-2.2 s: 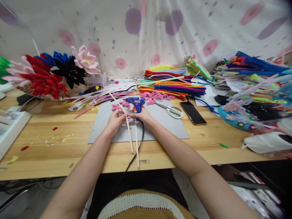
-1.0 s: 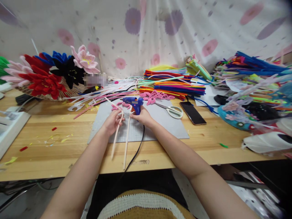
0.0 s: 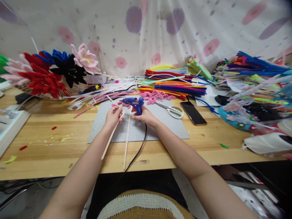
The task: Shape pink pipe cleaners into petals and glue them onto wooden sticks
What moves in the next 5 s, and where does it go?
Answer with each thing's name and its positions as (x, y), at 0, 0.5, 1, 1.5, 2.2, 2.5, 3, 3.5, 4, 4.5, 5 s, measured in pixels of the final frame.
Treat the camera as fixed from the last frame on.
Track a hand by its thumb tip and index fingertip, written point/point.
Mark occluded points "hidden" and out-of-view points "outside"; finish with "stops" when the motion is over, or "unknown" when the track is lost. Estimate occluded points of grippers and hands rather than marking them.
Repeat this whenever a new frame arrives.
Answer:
blue hot glue gun: (135, 103) (141, 108) (136, 110) (135, 109) (135, 109) (135, 109) stops
pale pink pipe cleaner: (121, 117) (117, 115) (117, 116) (117, 115) (118, 115) (117, 115) (117, 116) (116, 115) (115, 115) (113, 114) (112, 113)
left hand: (123, 106)/(121, 110) (116, 106)/(114, 109) (116, 106)/(115, 109) (117, 107)/(117, 109) (117, 107)/(116, 110) (116, 107)/(116, 109) (117, 107)/(116, 109) (115, 107)/(114, 110) (114, 107)/(113, 109) (111, 106)/(111, 109) (109, 106)/(109, 108)
right hand: (131, 118)/(133, 109) (138, 114)/(140, 114) (134, 117)/(134, 115) (133, 115)/(133, 113) (133, 115)/(133, 112) (134, 116)/(133, 112) (134, 115)/(134, 113) (134, 116)/(133, 113) (134, 117)/(132, 112) (134, 118)/(134, 115) (135, 118)/(135, 116)

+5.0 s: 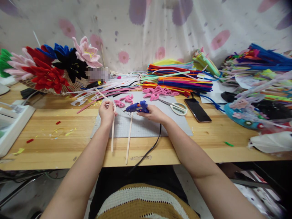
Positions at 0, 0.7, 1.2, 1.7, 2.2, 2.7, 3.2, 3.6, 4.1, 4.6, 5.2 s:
blue hot glue gun: (139, 107) (140, 107) (140, 107) (147, 102) (151, 100) stops
pale pink pipe cleaner: (114, 109) (112, 108) (111, 108) (111, 107) (112, 107) (121, 105) (126, 105) stops
left hand: (112, 102)/(111, 104) (109, 101)/(109, 103) (108, 101)/(108, 103) (108, 101)/(107, 103) (107, 101)/(107, 104) (111, 95)/(112, 98) (113, 98)/(113, 101) (113, 100)/(114, 103) (114, 99)/(114, 102) (116, 100)/(116, 102) (117, 98)/(119, 102)
right hand: (137, 114)/(137, 112) (139, 114)/(137, 111) (139, 114)/(138, 111) (144, 108)/(145, 108) (149, 106)/(156, 101) (120, 113)/(123, 116) (133, 108)/(132, 113) (134, 109)/(132, 111) stops

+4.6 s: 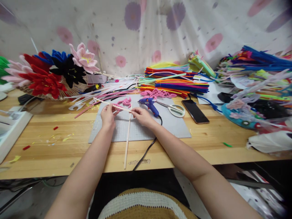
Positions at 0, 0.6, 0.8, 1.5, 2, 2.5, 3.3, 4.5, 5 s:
pale pink pipe cleaner: (123, 109) (124, 109) (126, 107) (127, 109) (127, 109) (127, 109) (129, 106) (127, 106) (129, 101)
left hand: (113, 104)/(113, 106) (114, 102)/(117, 105) (119, 103)/(121, 105) (126, 107)/(123, 109) (125, 106)/(123, 108) (125, 106)/(124, 109) (103, 106)/(104, 108) (125, 106)/(124, 109) (109, 106)/(112, 109)
right hand: (131, 112)/(130, 114) (131, 111)/(131, 113) (132, 109)/(132, 112) (131, 112)/(131, 114) (132, 112)/(131, 114) (132, 113)/(132, 114) (134, 110)/(134, 112) (134, 111)/(135, 110) (135, 107)/(135, 109)

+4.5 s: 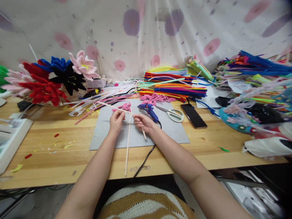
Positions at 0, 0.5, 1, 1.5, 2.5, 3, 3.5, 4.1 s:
left hand: (125, 113)/(125, 115) (110, 112)/(113, 115) (112, 112)/(114, 114) (113, 111)/(115, 110) (124, 115)/(124, 116) (103, 111)/(104, 112) (98, 113)/(98, 111) (109, 109)/(110, 111)
right hand: (134, 116)/(135, 117) (135, 114)/(135, 115) (133, 117)/(130, 118) (132, 118)/(130, 119) (135, 115)/(138, 115) (135, 113)/(135, 116) (133, 118)/(130, 118) (131, 121)/(130, 121)

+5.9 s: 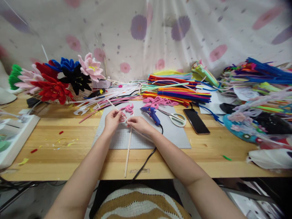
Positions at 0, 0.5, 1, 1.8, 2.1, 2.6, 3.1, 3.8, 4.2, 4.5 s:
pale pink pipe cleaner: (127, 121) (129, 122) (131, 124) (124, 121) (102, 126) (117, 119) (108, 114) (118, 117) (114, 114) (117, 111)
left hand: (124, 111)/(122, 113) (126, 112)/(124, 114) (122, 110)/(121, 112) (113, 104)/(113, 106) (113, 102)/(112, 105) (132, 118)/(130, 119) (110, 118)/(111, 117) (105, 105)/(106, 105) (106, 104)/(108, 106) (111, 105)/(115, 104)
right hand: (127, 123)/(127, 127) (130, 124)/(130, 127) (131, 126)/(131, 128) (138, 124)/(136, 124) (156, 130)/(160, 132) (134, 116)/(129, 110) (134, 111)/(134, 113) (125, 125)/(125, 127) (122, 122)/(122, 123) (121, 117)/(122, 121)

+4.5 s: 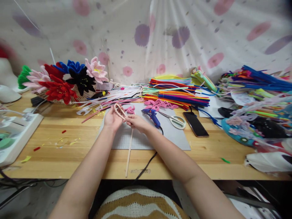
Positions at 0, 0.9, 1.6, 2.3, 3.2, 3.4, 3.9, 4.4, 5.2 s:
pale pink pipe cleaner: (120, 112) (126, 119) (122, 115) (124, 116) (129, 123) (124, 115) (125, 118) (125, 121) (124, 118)
left hand: (114, 106)/(118, 105) (120, 107)/(120, 107) (115, 104)/(116, 107) (120, 109)/(118, 107) (128, 123)/(128, 125) (118, 110)/(112, 104) (126, 114)/(123, 115) stops
right hand: (124, 117)/(124, 122) (127, 123)/(128, 126) (126, 121)/(123, 124) (129, 122)/(128, 124) (130, 124)/(131, 125) (130, 120)/(131, 121) (127, 122)/(127, 124) (127, 122)/(128, 126) (131, 123)/(133, 126)

